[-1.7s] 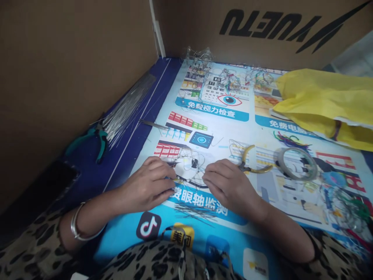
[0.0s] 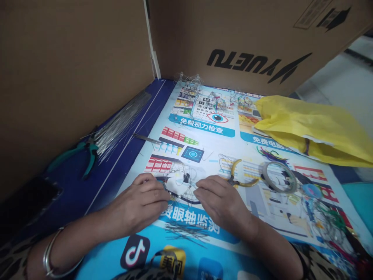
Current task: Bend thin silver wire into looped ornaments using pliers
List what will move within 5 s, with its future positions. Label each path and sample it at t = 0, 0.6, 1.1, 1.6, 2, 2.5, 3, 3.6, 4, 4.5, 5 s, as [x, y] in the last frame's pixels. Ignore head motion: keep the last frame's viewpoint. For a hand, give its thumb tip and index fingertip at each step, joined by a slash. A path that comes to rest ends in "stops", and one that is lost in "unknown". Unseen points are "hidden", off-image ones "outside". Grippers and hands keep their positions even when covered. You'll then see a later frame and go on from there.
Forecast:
left hand: [165, 206]/[171, 209] [164, 207]/[168, 209] [163, 207]/[168, 209] [163, 206]/[169, 208] [163, 206]/[168, 207] [163, 207]/[168, 208] [164, 207]/[168, 209] [162, 208]/[168, 209] [162, 200]/[167, 201] [162, 199]/[166, 195] [162, 199]/[166, 196]

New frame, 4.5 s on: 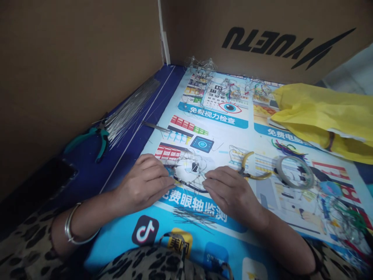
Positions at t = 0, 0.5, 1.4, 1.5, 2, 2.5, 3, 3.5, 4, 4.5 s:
looped silver wire piece: [189, 179] [189, 179] [190, 179] [190, 179] [190, 178] [189, 178] [189, 179] [197, 180] [198, 178] [198, 177]
left hand: [171, 186]/[176, 182] [171, 185]/[176, 183] [171, 189]/[176, 189] [171, 189]/[176, 189] [172, 189]/[176, 191] [172, 190]/[177, 191] [171, 190]/[176, 191] [189, 196]/[197, 188] [191, 195]/[199, 191] [189, 197]/[196, 191]
right hand: [209, 186]/[204, 187] [208, 185]/[204, 187] [210, 186]/[204, 186] [210, 186]/[204, 186] [210, 186]/[205, 187] [210, 187]/[205, 187] [209, 187]/[204, 187] [208, 188]/[203, 189] [207, 185]/[205, 189] [208, 186]/[206, 195]

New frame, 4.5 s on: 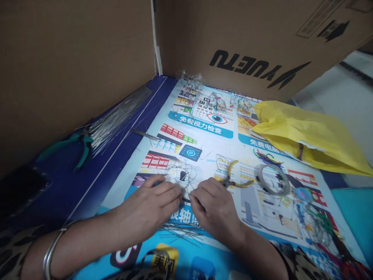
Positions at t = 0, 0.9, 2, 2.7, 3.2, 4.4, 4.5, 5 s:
right hand: [195, 196]/[193, 204] [193, 198]/[191, 204] [198, 194]/[197, 201] [203, 191]/[201, 197] [202, 194]/[202, 200] [248, 187]/[226, 173] [246, 184]/[229, 177] [240, 182]/[231, 178]

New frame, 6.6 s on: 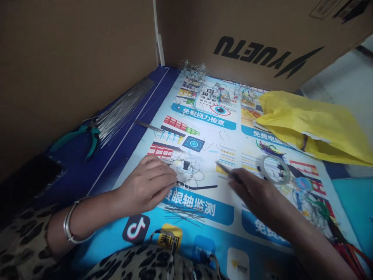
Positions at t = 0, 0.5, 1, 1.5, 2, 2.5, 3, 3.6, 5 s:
yellow-handled pliers: [230, 173] [209, 190] [205, 188] [204, 188] [203, 186] [203, 185] [203, 185] stops
looped silver wire piece: [184, 180] [189, 180] [182, 175] [186, 176] [191, 176] stops
left hand: [171, 183]/[179, 182] [178, 190]/[187, 189] [163, 172]/[174, 171] [178, 183]/[185, 181] [183, 185]/[189, 180] [183, 182]/[188, 180] [186, 181]/[188, 181] [184, 178]/[185, 179] [182, 180]/[184, 179]
right hand: [232, 181]/[232, 182] [210, 198]/[217, 199] [209, 194]/[215, 195] [209, 193]/[215, 194] [209, 191]/[213, 193] [207, 191]/[213, 191] [208, 192]/[212, 193] [208, 193]/[212, 194] [209, 196]/[213, 198]

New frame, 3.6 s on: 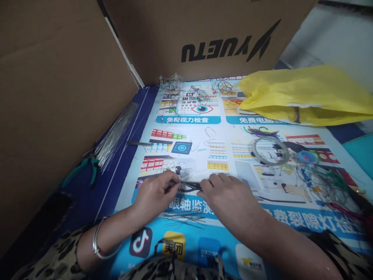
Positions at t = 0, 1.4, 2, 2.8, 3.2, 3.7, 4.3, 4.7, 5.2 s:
right hand: [205, 192]/[209, 192] [206, 195]/[209, 196] [201, 194]/[205, 194] [199, 198]/[203, 197] [196, 199]/[202, 198] [196, 200]/[200, 201] stops

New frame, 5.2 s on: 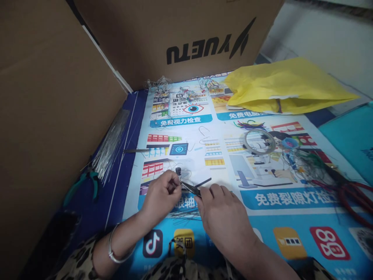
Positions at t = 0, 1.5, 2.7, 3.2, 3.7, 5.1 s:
yellow-handled pliers: [195, 191] [197, 190] [194, 191] [193, 189] [192, 189] [196, 181]
right hand: [199, 198]/[204, 198] [200, 198]/[204, 196] [196, 197]/[201, 199] [196, 195]/[200, 200] [196, 196]/[200, 199] [203, 177]/[205, 176]

